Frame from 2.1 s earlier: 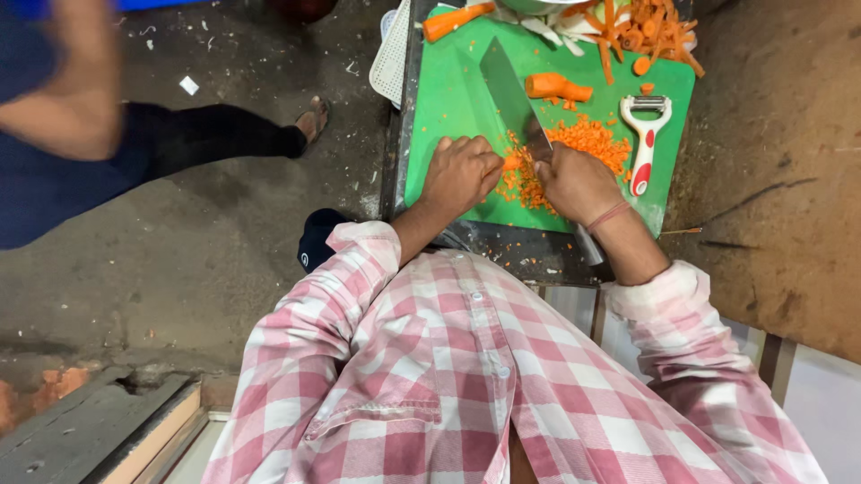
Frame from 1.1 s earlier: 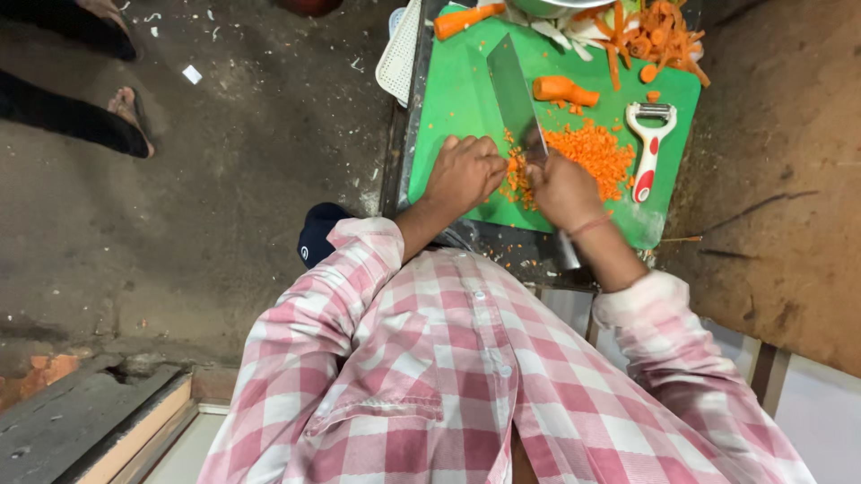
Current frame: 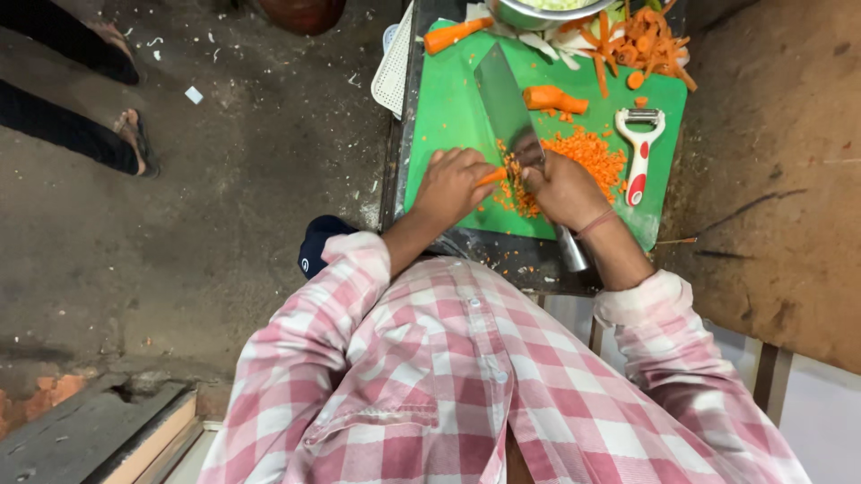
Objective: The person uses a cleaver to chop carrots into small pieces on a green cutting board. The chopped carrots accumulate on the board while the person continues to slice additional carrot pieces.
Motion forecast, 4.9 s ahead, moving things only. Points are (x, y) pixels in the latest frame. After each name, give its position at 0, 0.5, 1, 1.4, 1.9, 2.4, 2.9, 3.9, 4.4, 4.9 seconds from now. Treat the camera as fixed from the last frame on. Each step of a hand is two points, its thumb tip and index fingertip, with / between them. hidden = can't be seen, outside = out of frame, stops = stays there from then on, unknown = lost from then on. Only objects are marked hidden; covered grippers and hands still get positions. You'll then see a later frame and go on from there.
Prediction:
right hand: (521, 171)/(520, 159) (521, 169)/(532, 161) (523, 172)/(536, 169) (534, 167)/(537, 159) (525, 170)/(529, 167) (526, 172)/(531, 162) (526, 168)/(532, 168) (520, 164)/(527, 155) (524, 165)/(533, 166) (517, 178)/(528, 183)

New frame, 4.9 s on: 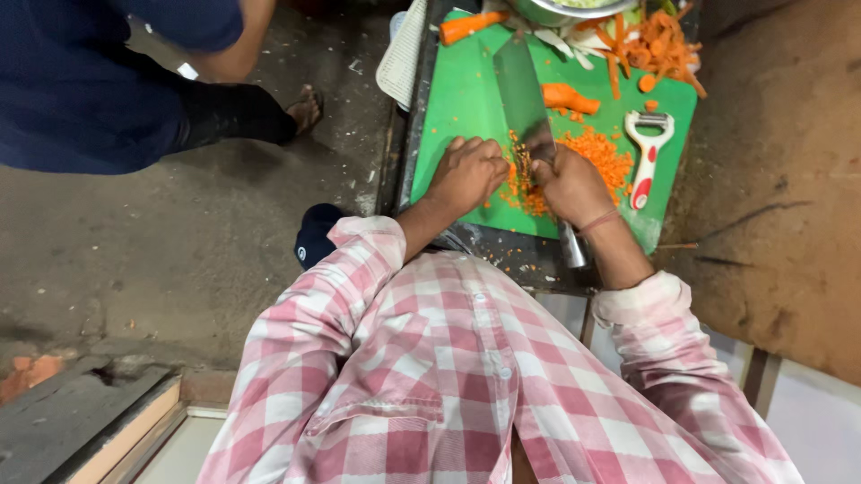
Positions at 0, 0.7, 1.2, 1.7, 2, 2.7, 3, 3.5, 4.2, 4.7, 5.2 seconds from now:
steel cleaver: (527, 110) (532, 112) (527, 108) (544, 110) (548, 115) (536, 113) (539, 108) (524, 113) (529, 108) (521, 109) (520, 107)
right hand: (525, 174)/(535, 180) (533, 163)/(539, 164) (550, 163)/(558, 154) (554, 168)/(568, 169) (559, 170)/(571, 166) (546, 171)/(557, 159) (551, 166)/(554, 152) (548, 167)/(557, 156) (530, 177)/(531, 173) (526, 173)/(535, 169) (522, 172)/(528, 161)

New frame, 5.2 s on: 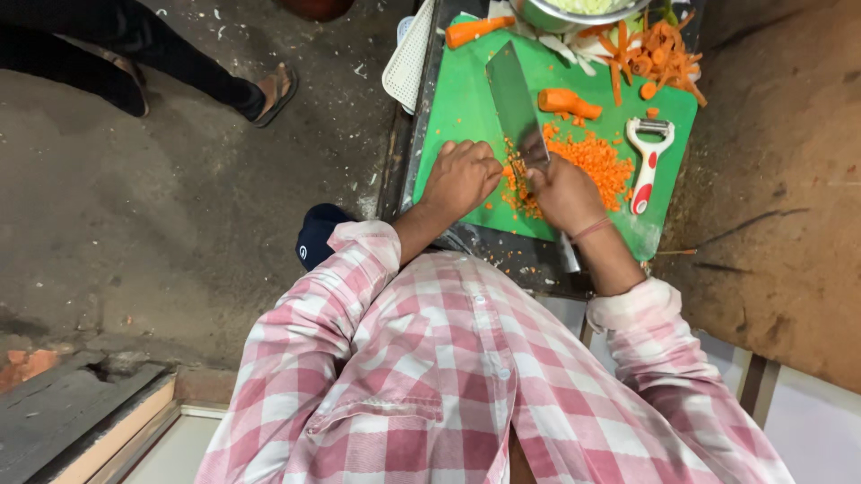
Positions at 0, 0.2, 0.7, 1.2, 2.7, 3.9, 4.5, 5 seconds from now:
steel cleaver: (521, 114) (512, 116) (533, 114) (510, 123) (506, 117) (514, 115) (511, 111) (651, 152)
left hand: (500, 179)/(495, 177) (498, 178)/(492, 180) (489, 184)/(490, 175) (490, 180)/(486, 180) (487, 183)/(482, 185) (487, 186)/(484, 183) (485, 184)/(485, 177) (512, 183)/(516, 176)
right hand: (522, 178)/(528, 168) (523, 176)/(528, 171) (537, 178)/(536, 178) (527, 176)/(539, 177) (521, 194)/(521, 190) (519, 180)/(519, 174) (515, 171)/(514, 164) (614, 206)/(610, 204)

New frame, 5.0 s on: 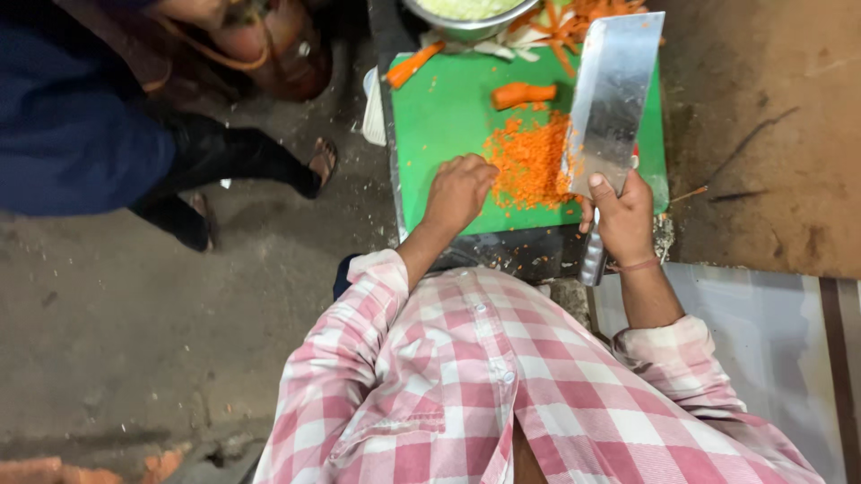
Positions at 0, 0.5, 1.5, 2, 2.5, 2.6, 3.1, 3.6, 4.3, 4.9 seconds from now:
steel cleaver: (612, 110) (588, 119) (492, 121) (472, 126) (504, 124) (500, 117) (484, 118) (465, 129) (502, 122) (498, 116)
pile of diced carrot: (531, 164) (532, 160) (551, 141) stops
left hand: (491, 184)/(494, 176) (524, 163)/(525, 137) (448, 183)/(439, 140) (439, 178)/(421, 134) (443, 177)/(429, 135) stops
right hand: (591, 177)/(590, 175) (580, 183)/(580, 182) (507, 180)/(517, 185) (497, 180)/(510, 176) (522, 170)/(535, 166) (527, 169)/(538, 165) (514, 172)/(523, 167) (490, 183)/(501, 181) (528, 175)/(539, 173) (528, 169)/(539, 166)

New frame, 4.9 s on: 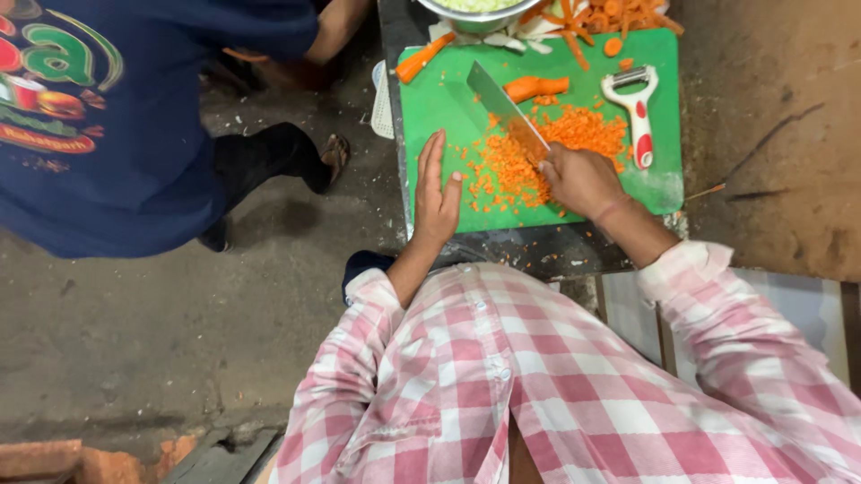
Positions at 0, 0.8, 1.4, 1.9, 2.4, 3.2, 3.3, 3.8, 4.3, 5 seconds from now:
steel cleaver: (514, 118) (486, 135) (499, 132) (610, 99) (670, 116) (618, 115) (618, 114) (661, 47) (725, 113) (711, 106)
pile of diced carrot: (560, 145) (560, 145) (560, 145) (560, 145) (604, 139) (565, 153) (559, 155) (575, 160) (583, 158) (587, 157)
left hand: (455, 176)/(441, 136) (446, 175)/(421, 134) (452, 174)/(428, 132) (512, 210)/(469, 145) (576, 152)/(547, 94) (549, 140)/(530, 95) (563, 96)/(557, 67) (589, 96)/(581, 116) (549, 126)/(565, 105) (578, 112)/(594, 114)
right hand: (545, 172)/(557, 169) (511, 192)/(524, 190) (518, 187)/(532, 185) (607, 180)/(604, 175) (647, 188)/(646, 201) (609, 180)/(599, 193) (612, 175)/(597, 180) (653, 88)/(631, 99) (698, 167)/(671, 172) (690, 165)/(666, 168)

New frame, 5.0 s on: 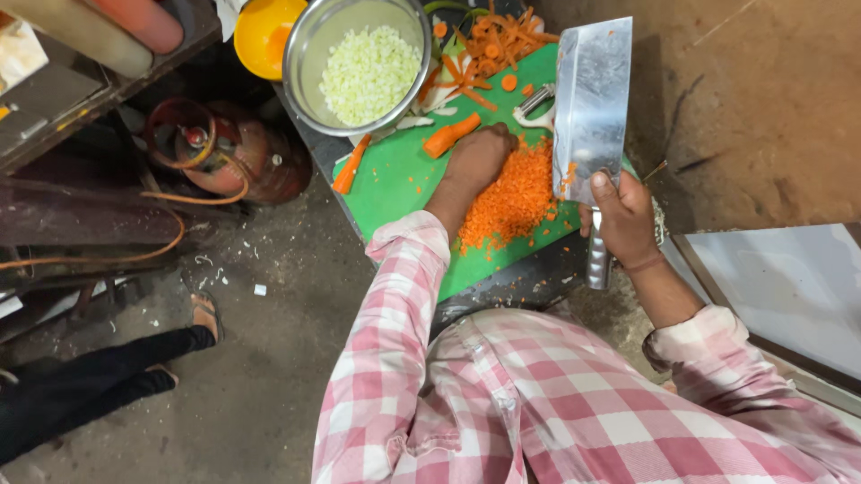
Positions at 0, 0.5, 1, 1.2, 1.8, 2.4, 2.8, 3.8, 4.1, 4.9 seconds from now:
steel cleaver: (591, 117) (469, 178) (424, 202) (416, 201) (423, 196) (475, 166) (569, 129) (524, 168) (483, 200) (452, 226)
tapered carrot piece: (351, 165) (351, 165) (351, 165) (351, 165) (351, 165) (351, 165) (351, 165) (452, 240) (454, 254) (439, 243)
pile of diced carrot: (514, 195) (481, 211) (481, 211) (481, 211) (481, 211) (481, 211) (512, 198) (458, 242) stops
left hand: (497, 151)/(513, 145) (444, 248)/(443, 230) (444, 249)/(441, 244) (443, 248)/(437, 242) (422, 252)/(415, 240) (469, 265)/(424, 227) (529, 208)/(486, 155) (449, 247)/(434, 238) (465, 275)/(453, 250) (464, 271)/(448, 259)
right hand: (597, 175)/(582, 181) (502, 223)/(520, 237) (461, 232)/(475, 227) (458, 235)/(474, 229) (462, 225)/(479, 217) (511, 214)/(514, 219) (584, 194)/(577, 200) (549, 221)/(550, 224) (516, 239)/(525, 248) (489, 262)/(508, 266)

